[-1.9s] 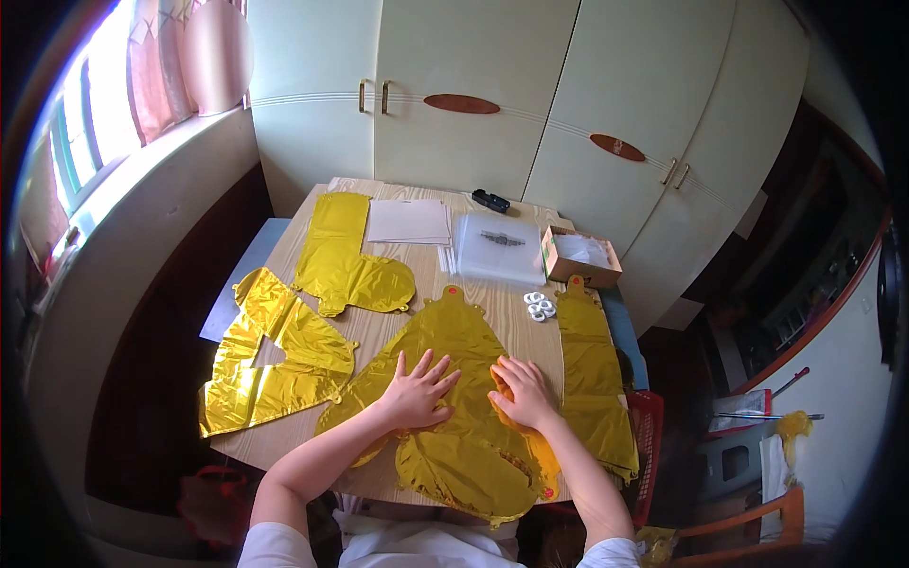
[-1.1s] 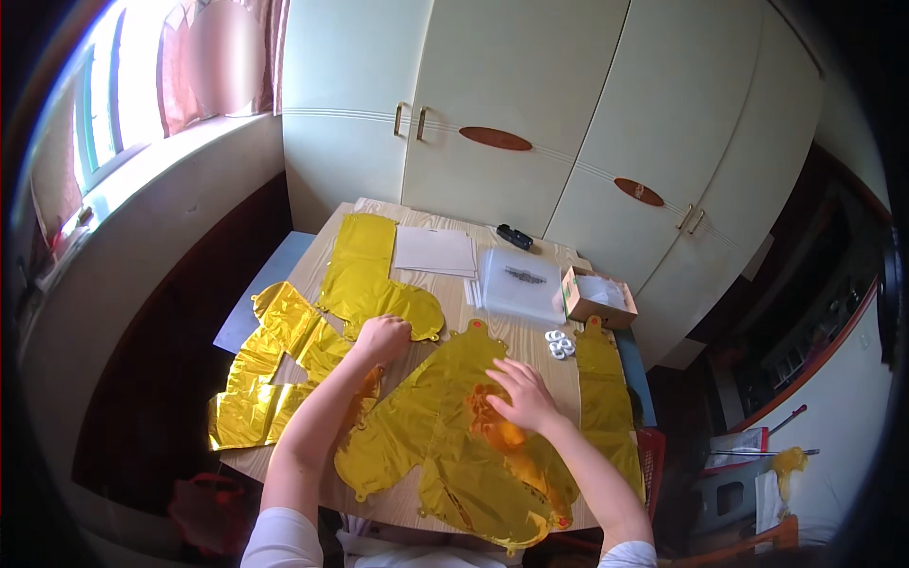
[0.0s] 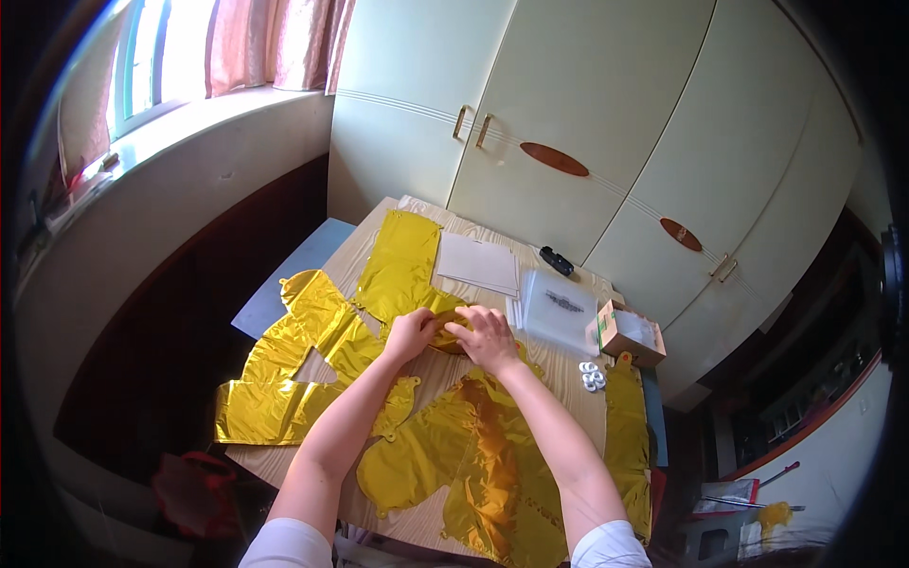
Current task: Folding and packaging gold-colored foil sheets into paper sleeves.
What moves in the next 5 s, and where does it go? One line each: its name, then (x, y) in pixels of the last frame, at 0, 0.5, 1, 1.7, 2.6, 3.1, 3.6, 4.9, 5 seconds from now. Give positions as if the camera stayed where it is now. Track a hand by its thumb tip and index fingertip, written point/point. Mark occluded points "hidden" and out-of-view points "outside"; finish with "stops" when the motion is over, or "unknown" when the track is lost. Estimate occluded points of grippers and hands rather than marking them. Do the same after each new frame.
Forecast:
gold L-shaped foil balloon: (399, 287) (399, 287) (400, 286) (404, 283) (422, 227) (419, 213) (415, 208) (406, 226) (416, 242)
left hand: (436, 322)/(433, 318) (428, 316)/(424, 310) (431, 331)/(433, 321) (427, 317)/(422, 313) (415, 205)/(411, 207) (415, 175)/(412, 175) (406, 163)/(404, 164) (403, 146)/(400, 146) (406, 155)/(403, 153)
right hand: (460, 335)/(456, 330) (459, 352)/(463, 350) (461, 332)/(463, 330) (434, 351)/(437, 337) (427, 347)/(425, 329) stops

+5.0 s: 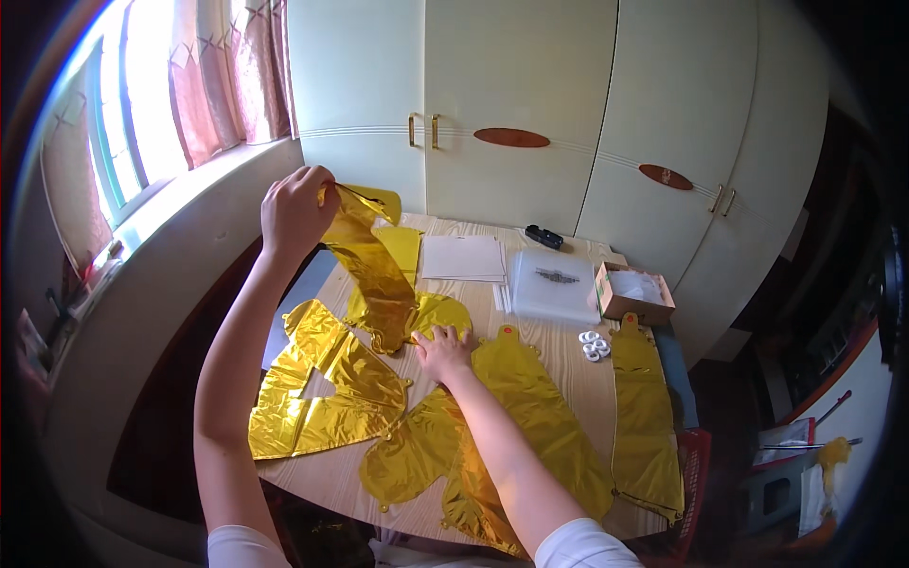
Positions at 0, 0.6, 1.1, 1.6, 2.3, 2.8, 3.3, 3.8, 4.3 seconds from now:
gold L-shaped foil balloon: (366, 256) (436, 386) (437, 458) (456, 472) (495, 455) (508, 467) stops
left hand: (330, 185)/(329, 184) (458, 428)/(450, 414) (489, 538)/(487, 522) (380, 492)/(420, 498) (453, 382)/(457, 362) (487, 396)/(483, 363) (503, 452)/(511, 408) stops
right hand: (421, 348)/(417, 331) (462, 462)/(447, 415) (514, 501)/(494, 495) (529, 509)/(487, 495) (576, 544)/(558, 521) (563, 539)/(554, 523) (562, 542)/(555, 524) (589, 553)/(577, 554) (549, 430)/(546, 422)

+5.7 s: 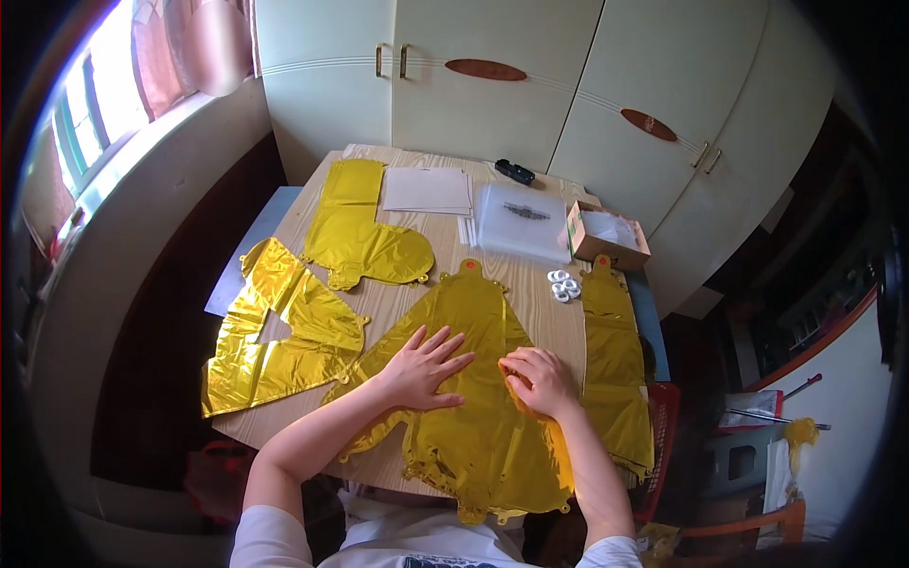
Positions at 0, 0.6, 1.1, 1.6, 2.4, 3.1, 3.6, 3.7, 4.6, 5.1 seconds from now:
right hand: (511, 377)/(505, 362) (512, 378)/(506, 361) (514, 372)/(535, 354) (524, 368)/(536, 361) (516, 390)/(518, 369) (494, 395)/(497, 358) (492, 402)/(498, 342) (493, 403)/(499, 341) (490, 404)/(504, 330) (497, 440)/(503, 392)

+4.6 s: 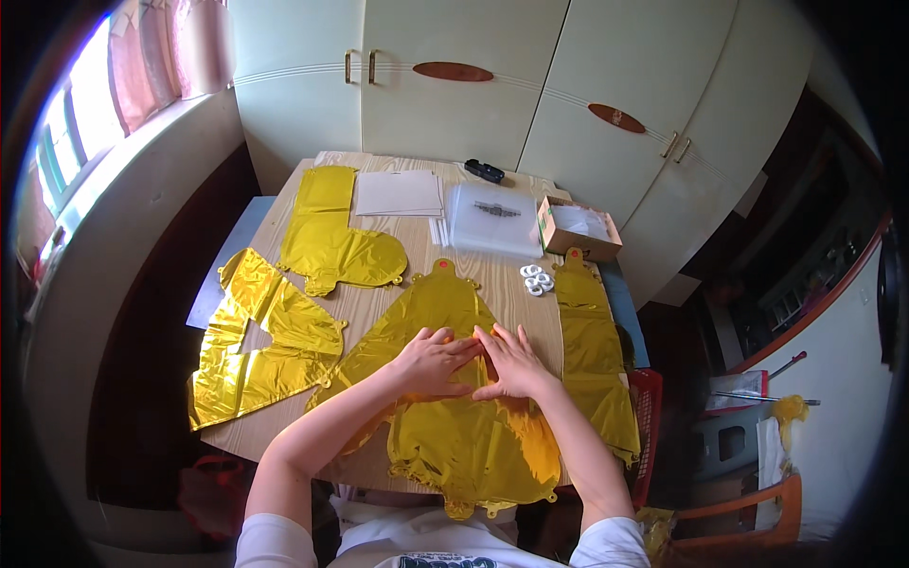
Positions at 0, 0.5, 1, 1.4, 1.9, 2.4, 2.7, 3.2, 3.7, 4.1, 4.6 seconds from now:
left hand: (466, 390)/(479, 343) (467, 389)/(477, 344) (468, 389)/(476, 343) (467, 389)/(476, 342) (469, 389)/(479, 342) (470, 389)/(478, 342) (470, 388)/(478, 343) (468, 389)/(478, 343) (468, 389)/(478, 343) (471, 409)/(487, 373) (461, 447)/(488, 393)
right hand: (472, 400)/(480, 326) (481, 434)/(483, 387) (551, 497)/(570, 488) (513, 504)/(510, 500) (443, 494)/(446, 489) (466, 490)/(469, 471) (478, 469)/(478, 449) (472, 472)/(478, 446) (468, 478)/(479, 425) (466, 479)/(477, 424) (471, 477)/(479, 435)

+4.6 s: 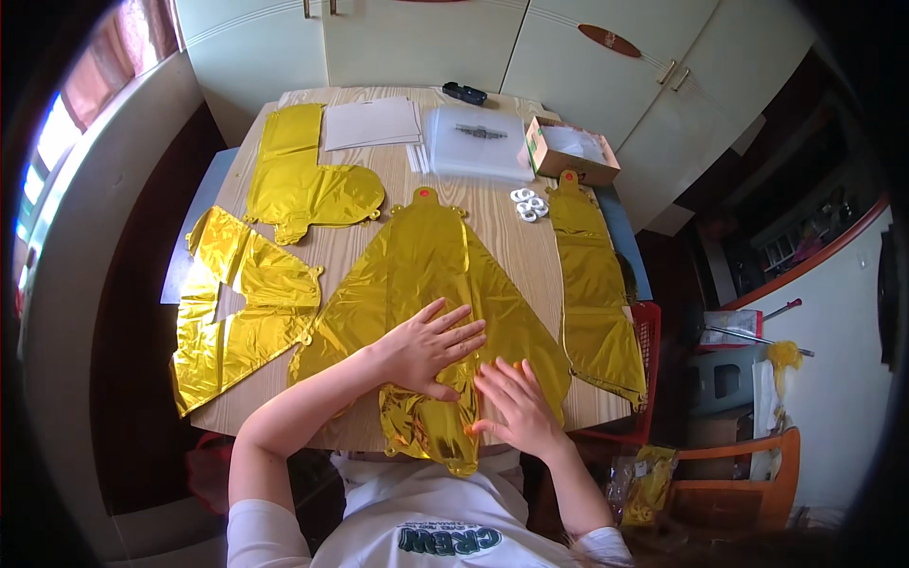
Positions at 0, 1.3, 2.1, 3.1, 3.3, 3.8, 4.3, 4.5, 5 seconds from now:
gold L-shaped foil balloon: (430, 362) (431, 361) (431, 358) (432, 357) (432, 357) (432, 321) (432, 258) stops
right hand: (472, 428)/(477, 381) (483, 448)/(475, 443) (470, 416)/(473, 394) (481, 423)/(493, 347) (492, 396)/(505, 342) (529, 352)/(553, 340) (532, 354)/(545, 349) (541, 348)/(561, 331) (535, 355)/(550, 332)

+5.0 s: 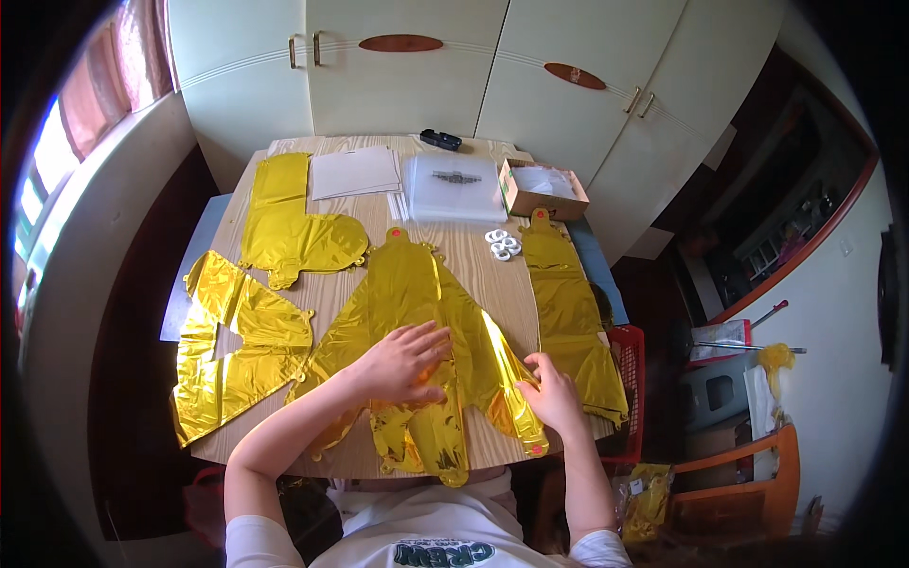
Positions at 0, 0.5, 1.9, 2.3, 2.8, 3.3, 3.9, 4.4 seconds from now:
gold V-shaped foil balloon: (469, 329) (429, 331) (431, 345) (431, 346) (430, 346) (428, 325) stops
left hand: (442, 392)/(447, 337) (432, 335)/(429, 293) (423, 348)/(432, 307) (421, 348)/(432, 306) (421, 347)/(430, 305) (449, 385)/(464, 369) (448, 402)/(456, 386) (450, 401)/(458, 387)
right hand: (515, 383)/(529, 361) (435, 383)/(441, 364) (482, 405)/(471, 396) stops

